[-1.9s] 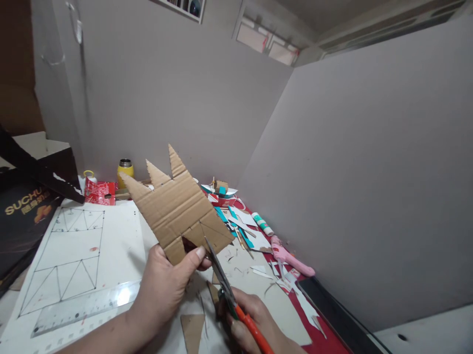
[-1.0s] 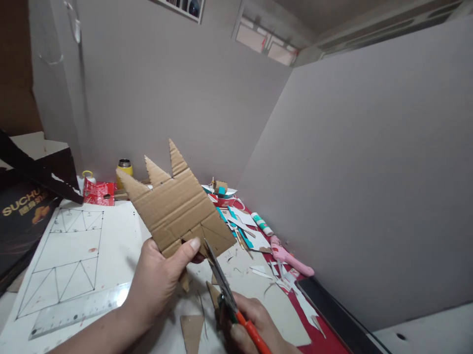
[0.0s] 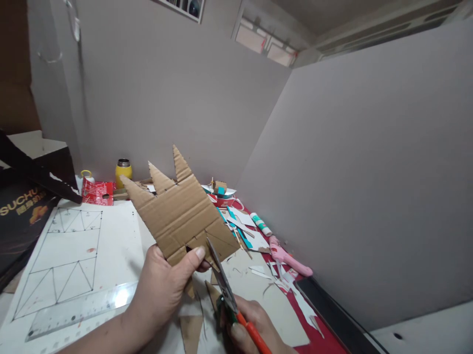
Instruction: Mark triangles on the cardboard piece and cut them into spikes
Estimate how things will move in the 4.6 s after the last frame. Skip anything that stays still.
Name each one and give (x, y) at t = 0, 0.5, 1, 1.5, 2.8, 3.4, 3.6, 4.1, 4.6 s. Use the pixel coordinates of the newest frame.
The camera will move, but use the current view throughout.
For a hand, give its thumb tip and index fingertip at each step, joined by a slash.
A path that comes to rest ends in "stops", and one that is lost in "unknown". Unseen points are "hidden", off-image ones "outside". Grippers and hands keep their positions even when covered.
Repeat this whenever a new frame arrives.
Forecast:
spiked brown cardboard piece: (183, 218) (183, 219) (182, 220) (184, 226) (185, 232) (185, 233) (185, 234) (185, 231) (157, 199)
left hand: (205, 247)/(205, 260) (200, 240)/(201, 245) (200, 241)/(200, 248) (202, 247)/(204, 256) (204, 251)/(206, 249) (203, 246)/(199, 231) (201, 248)/(197, 231) (202, 247)/(200, 237) (168, 206)/(162, 198)
right hand: (232, 331)/(228, 329) (233, 333)/(224, 326) (235, 333)/(232, 333) (234, 328)/(226, 328) (234, 328)/(239, 336) (234, 329)/(226, 330) (234, 328)/(228, 334) (237, 326)/(233, 333) (234, 334)/(233, 324)

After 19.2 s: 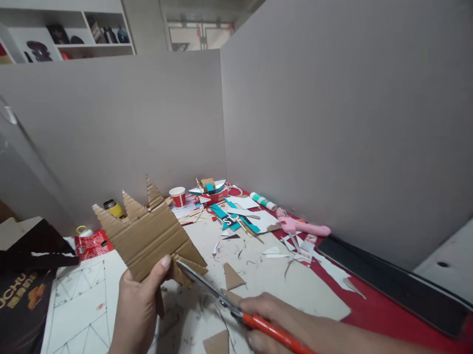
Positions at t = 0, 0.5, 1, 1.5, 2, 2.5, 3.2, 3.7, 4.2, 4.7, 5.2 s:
spiked brown cardboard piece: (148, 241) (148, 242) (144, 242) (150, 246) (147, 249) (155, 257) (157, 260) (156, 261) (158, 262) (153, 255) (146, 250)
scissors with orange and green handles: (234, 309) (235, 308) (238, 311) (237, 303) (234, 310) (235, 313) (238, 319) (237, 317) (241, 318) (233, 296) (231, 290)
left hand: (171, 259)/(163, 250) (169, 257)/(159, 246) (173, 261)/(162, 257) (173, 261)/(161, 248) (171, 261)/(156, 245) (181, 264)/(166, 249) (182, 265)/(163, 249) (182, 266)/(161, 246) (183, 268)/(163, 247) (176, 262)/(167, 248) (159, 259)/(156, 246)
right hand: (255, 345)/(260, 348) (249, 332)/(270, 345) (254, 336)/(279, 353) (253, 332)/(260, 344) (250, 340)/outside (244, 342)/outside outside outside/(237, 352) outside (242, 328)/(257, 323) (241, 300)/(250, 301)

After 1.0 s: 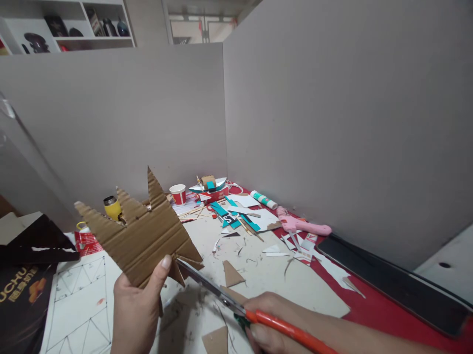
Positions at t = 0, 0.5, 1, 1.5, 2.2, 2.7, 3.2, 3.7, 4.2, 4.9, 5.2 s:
spiked brown cardboard piece: (144, 239) (150, 243) (147, 246) (154, 254) (156, 257) (156, 258) (157, 259) (153, 251) (146, 247) (199, 274) (198, 273)
scissors with orange and green handles: (238, 309) (236, 301) (234, 308) (235, 310) (238, 316) (236, 314) (240, 315) (232, 293) (231, 287) (264, 275) (264, 275)
left hand: (173, 258)/(162, 254) (172, 258)/(161, 245) (171, 258)/(156, 242) (181, 261)/(165, 246) (182, 262)/(163, 246) (182, 263)/(160, 243) (183, 265)/(163, 244) (176, 259)/(166, 245) (159, 256)/(155, 243) (218, 288)/(209, 271) (213, 292)/(204, 268)
right hand: (254, 334)/(278, 351) (252, 330)/(259, 341) (250, 338)/(243, 351) (243, 339)/(247, 351) (240, 352)/outside outside/(236, 348) outside/(242, 352) (241, 324)/(256, 320) (240, 297)/(249, 298) (243, 320)/(247, 333) (243, 323)/(253, 340)

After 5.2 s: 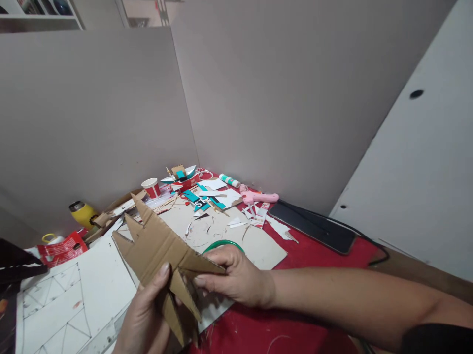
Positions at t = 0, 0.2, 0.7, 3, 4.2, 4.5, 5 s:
spiked brown cardboard piece: (161, 256) (159, 259) (169, 258) (192, 267) (103, 229) (66, 233) (46, 236)
scissors with orange and green handles: (222, 245) (222, 245) (222, 245) (222, 245) (202, 269) (196, 257) hidden
left hand: (174, 268)/(170, 251) (174, 271)/(169, 254) (180, 268)/(182, 261) (184, 271)/(189, 280) (121, 245)/(116, 240) (97, 247)/(88, 236) (82, 251)/(77, 242)
right hand: (195, 284)/(206, 295) (198, 289)/(207, 302) (200, 283)/(204, 284) (217, 292)/(206, 290) (220, 274)/(210, 266) (222, 263)/(206, 256) unknown

